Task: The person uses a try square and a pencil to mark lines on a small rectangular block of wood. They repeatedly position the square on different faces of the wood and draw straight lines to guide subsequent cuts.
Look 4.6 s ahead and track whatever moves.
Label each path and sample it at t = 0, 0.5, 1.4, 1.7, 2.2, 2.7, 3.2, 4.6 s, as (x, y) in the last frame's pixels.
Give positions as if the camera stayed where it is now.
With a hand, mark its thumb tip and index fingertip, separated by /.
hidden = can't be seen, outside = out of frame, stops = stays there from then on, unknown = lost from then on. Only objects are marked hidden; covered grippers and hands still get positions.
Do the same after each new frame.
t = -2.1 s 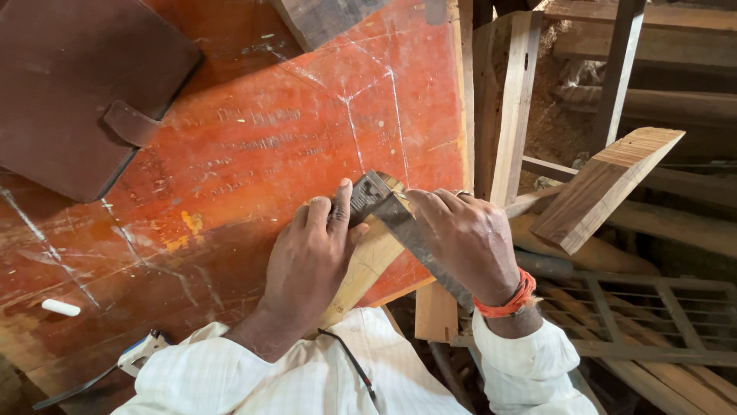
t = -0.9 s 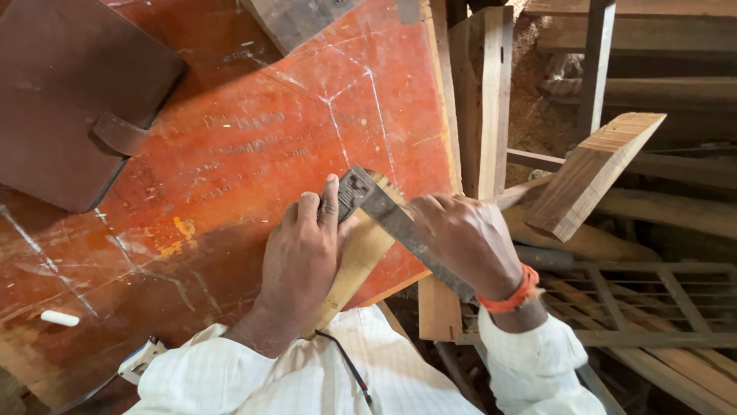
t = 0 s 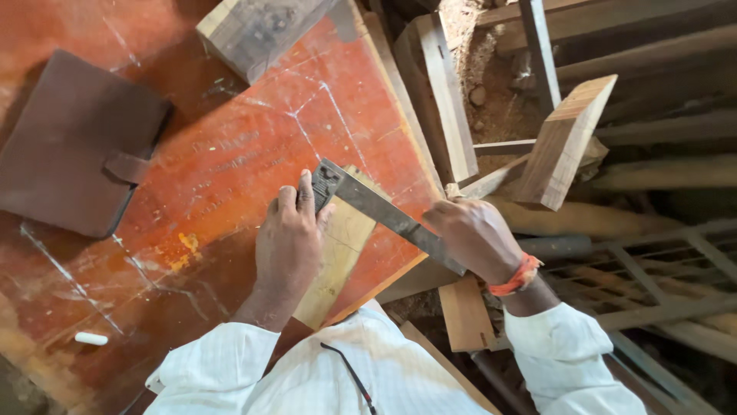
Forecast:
small rectangular wood block: (339, 248) (359, 259) (303, 245) (293, 222) (315, 272) (315, 272) (294, 247) (303, 244)
metal try square: (378, 209) (393, 208) (519, 200) (475, 176) (323, 257) (285, 210) (277, 172) (291, 174)
short pencil: hidden hidden hidden hidden hidden (396, 211) (380, 225) (345, 230)
left hand: (332, 210)/(304, 173) (356, 213)/(329, 177) (281, 251)/(341, 218) (292, 267)/(265, 187) (294, 340)/(297, 286) (272, 308)/(315, 264) (268, 288)/(316, 236) (300, 277)/(328, 239)
right hand: (437, 226)/(424, 217) (424, 249)/(452, 214) (506, 256)/(525, 249) (488, 240)/(508, 225) (398, 253)/(408, 205) (405, 220)/(399, 205) (384, 234)/(380, 219) (356, 232)/(355, 226)

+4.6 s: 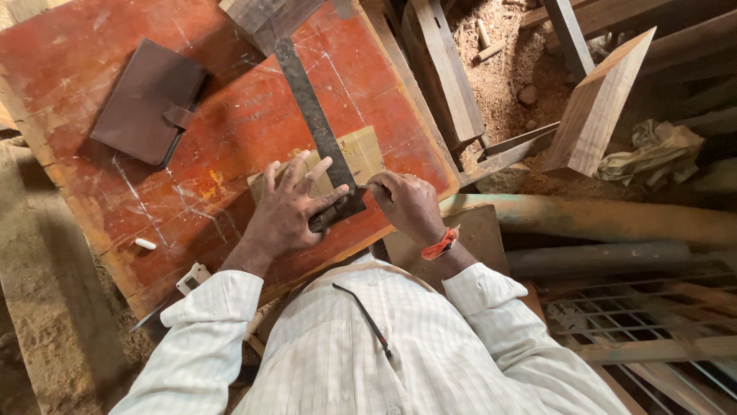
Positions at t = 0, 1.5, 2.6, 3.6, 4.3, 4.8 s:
metal try square: (322, 138) (329, 133) (331, 130) (333, 126) stops
short pencil: (364, 187) (399, 201) (372, 179) (366, 176) (373, 181) (389, 204)
right hand: (373, 189)/(373, 185) (405, 204)/(396, 196) (382, 188)/(377, 179) (378, 170)/(368, 167) (386, 182)/(380, 183) (371, 160)/(365, 156)

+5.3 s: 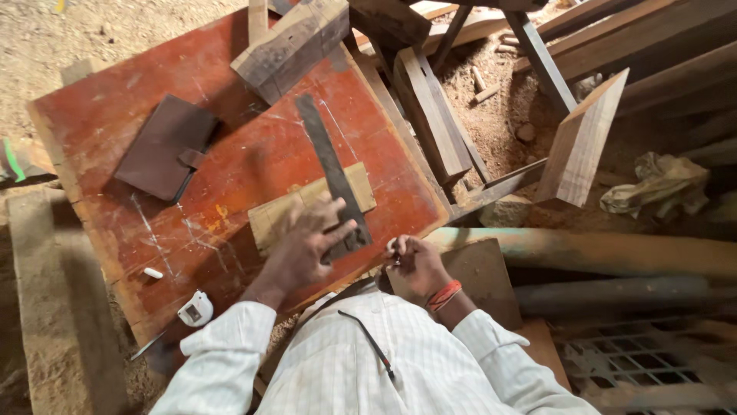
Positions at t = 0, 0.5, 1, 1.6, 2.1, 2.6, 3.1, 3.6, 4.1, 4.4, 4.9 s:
small rectangular wood block: (311, 205) (311, 205) (311, 205) (289, 218) (288, 200) (264, 211) stops
metal try square: (334, 175) (376, 202) (438, 196) (486, 184) (484, 184) (470, 179) (418, 167) (323, 205) (250, 229) (303, 214) (304, 204)
short pencil: (394, 254) hidden hidden hidden hidden hidden hidden hidden (393, 243) (383, 254) (366, 247)
left hand: (334, 266)/(355, 226) (353, 283)/(379, 258) (340, 264)/(334, 223) (281, 252)/(276, 189) (278, 201)/(264, 180) (208, 227)/(207, 208) (330, 276)/(334, 268) (355, 291)/(351, 273) (308, 292)/(301, 282) (342, 271)/(320, 254) (344, 264)/(317, 240)
right hand: (406, 236)/(403, 247) (387, 248)/(382, 264) (432, 236)/(443, 257) (476, 231)/(485, 255) (473, 229)/(478, 256) (463, 228)/(468, 253) (424, 222)/(437, 242) (375, 231)/(393, 251) (400, 241)/(395, 238) (384, 236)/(382, 252) (371, 236)/(359, 241)

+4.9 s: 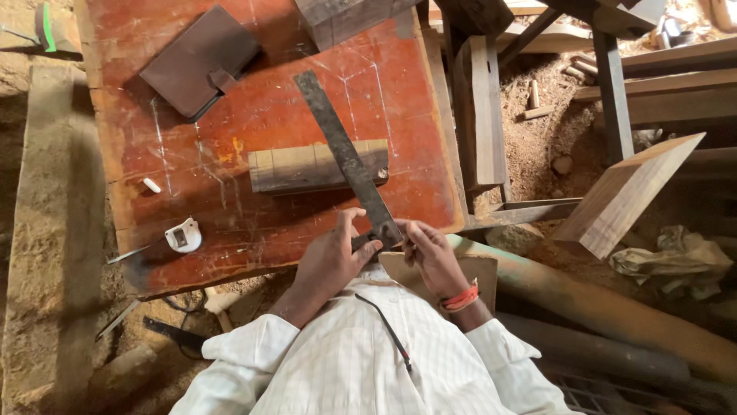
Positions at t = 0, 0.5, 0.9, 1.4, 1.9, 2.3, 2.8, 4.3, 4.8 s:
metal try square: (355, 173) (352, 167) (349, 164) (347, 162) (349, 159) (347, 158) (347, 161) stops
short pencil: (401, 235) hidden hidden hidden hidden hidden (421, 214) (346, 137) hidden
left hand: (378, 246)/(358, 213) (348, 171)/(332, 124) stops
right hand: (409, 226)/(395, 226) (387, 227)/(377, 238) (384, 226)/(379, 241) (385, 225)/(375, 236) (387, 225)/(377, 237) (386, 226)/(381, 242) (428, 218)/(422, 203) (361, 139)/(359, 141) (357, 135)/(363, 137)

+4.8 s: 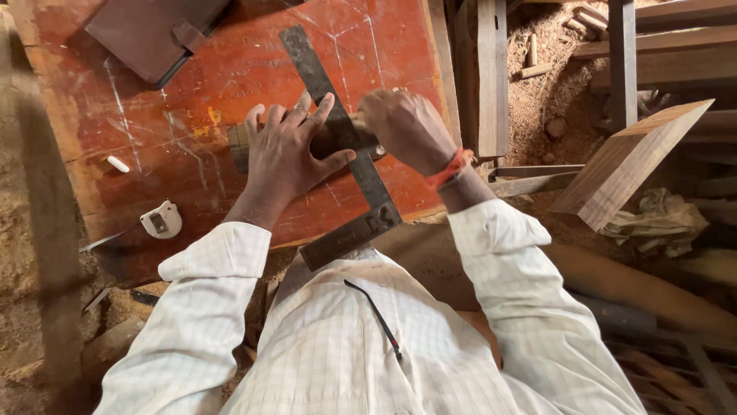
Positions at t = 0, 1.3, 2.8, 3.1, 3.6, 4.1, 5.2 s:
small rectangular wood block: (316, 139) (318, 131) (300, 158) (297, 161) (307, 166) (301, 166) (336, 161)
metal try square: (351, 148) (558, 158) (507, 150) (510, 152) (515, 162) (515, 157) (409, 145)
left hand: (353, 160)/(328, 97) (325, 165)/(323, 105) (279, 165)/(239, 144) (309, 176)/(238, 147) (299, 184)/(262, 152) (336, 180)/(256, 158) (345, 129)/(315, 84)
right hand: (363, 112)/(369, 114) (525, 225)/(520, 218) (494, 223)/(489, 216) (497, 231)/(492, 222) (504, 236)/(499, 224) (506, 231)/(503, 218) (416, 224)/(408, 216)

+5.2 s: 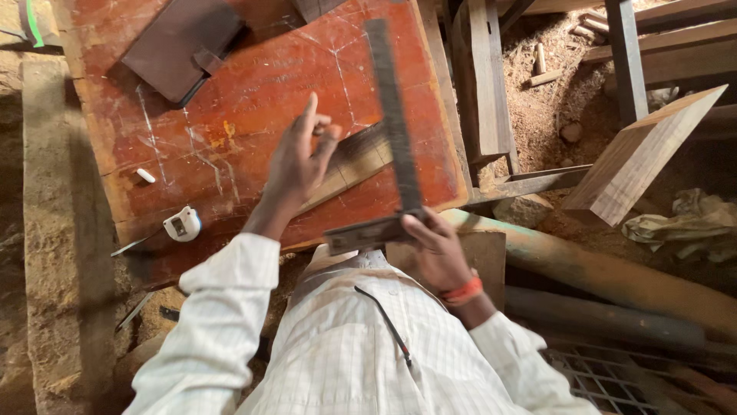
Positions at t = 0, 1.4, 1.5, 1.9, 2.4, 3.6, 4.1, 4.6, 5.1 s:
small rectangular wood block: (343, 168) (343, 168) (343, 168) (343, 168) (343, 168) (346, 170) (347, 170) (338, 171) (321, 169)
metal try square: (400, 144) (458, 141) (492, 134) (511, 147) (513, 154) (373, 155) (375, 152) (523, 161) (523, 170)
left hand: (338, 130)/(311, 92) (248, 92)/(269, 79) (216, 110)/(232, 95) (248, 161)/(245, 143) (268, 162)/(256, 137) (377, 155)/(370, 108) (379, 158)/(372, 108) (226, 99)/(246, 73) (291, 219)/(243, 167)
right hand: (411, 219)/(403, 212) (446, 220)/(439, 204) (469, 218)/(464, 203) (486, 220)/(481, 206) (491, 230)/(487, 215) (373, 231)/(365, 219) (376, 233)/(367, 220) (491, 228)/(489, 212) (498, 226)/(497, 218)

